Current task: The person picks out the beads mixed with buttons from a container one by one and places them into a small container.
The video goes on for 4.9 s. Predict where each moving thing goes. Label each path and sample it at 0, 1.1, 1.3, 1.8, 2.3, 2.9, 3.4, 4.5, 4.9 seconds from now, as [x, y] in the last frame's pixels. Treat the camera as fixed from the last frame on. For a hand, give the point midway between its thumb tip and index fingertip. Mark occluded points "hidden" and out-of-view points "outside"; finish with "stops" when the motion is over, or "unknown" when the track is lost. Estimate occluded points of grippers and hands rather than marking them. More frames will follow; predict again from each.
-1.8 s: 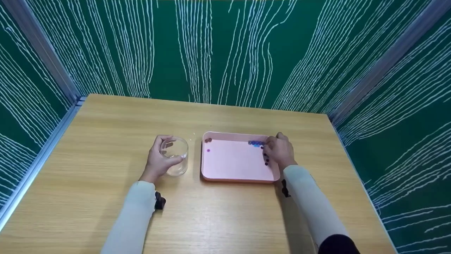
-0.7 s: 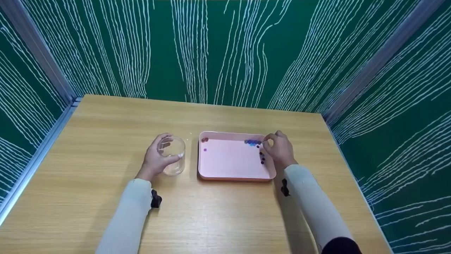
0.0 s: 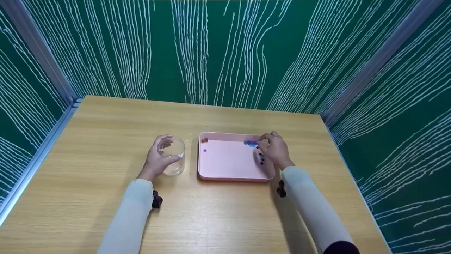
small green bead: [258, 143] [235, 141] [228, 141] [207, 140] [190, 140] [183, 146] [182, 146] [181, 145] hidden
right hand: [267, 141] [245, 140] [238, 139] [217, 138] [200, 138] [192, 144] stops

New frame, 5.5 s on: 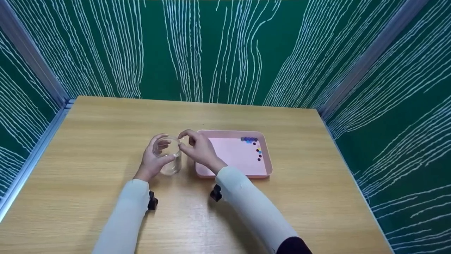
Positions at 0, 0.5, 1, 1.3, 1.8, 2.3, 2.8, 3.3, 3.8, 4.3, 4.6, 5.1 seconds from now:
right hand: [188, 141] [199, 135] [209, 137] [213, 139] [210, 139] [208, 140] [208, 141] [209, 141] [206, 141] [207, 142] [209, 143] [212, 141]

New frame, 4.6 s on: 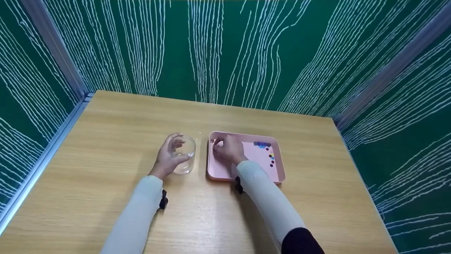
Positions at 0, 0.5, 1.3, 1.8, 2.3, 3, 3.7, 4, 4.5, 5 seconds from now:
small brown bead: [214, 144] [217, 143] [219, 140] [214, 139] [204, 138] [193, 143] [193, 143] [193, 142] hidden hidden
right hand: [222, 145] [226, 144] [228, 141] [223, 138] [213, 137] [202, 141] stops

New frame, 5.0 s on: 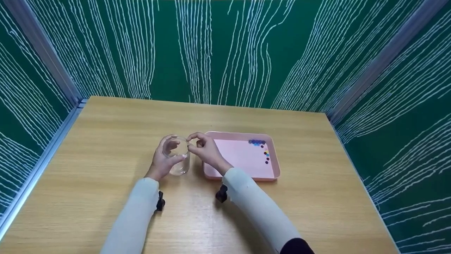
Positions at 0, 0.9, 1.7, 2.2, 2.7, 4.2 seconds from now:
right hand: [197, 142] [204, 136] [226, 135] [247, 138] [257, 141] [258, 143]

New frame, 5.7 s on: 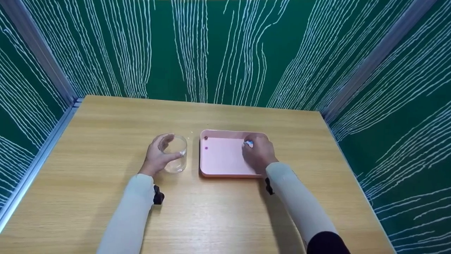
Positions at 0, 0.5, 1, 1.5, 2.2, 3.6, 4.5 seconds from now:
small blue-gray bead: [245, 143] [239, 142] [237, 142] [231, 141] [226, 139] [203, 136] [185, 141]
right hand: [251, 142] [247, 140] [245, 141] [240, 141] [234, 139] [212, 135] [195, 140]

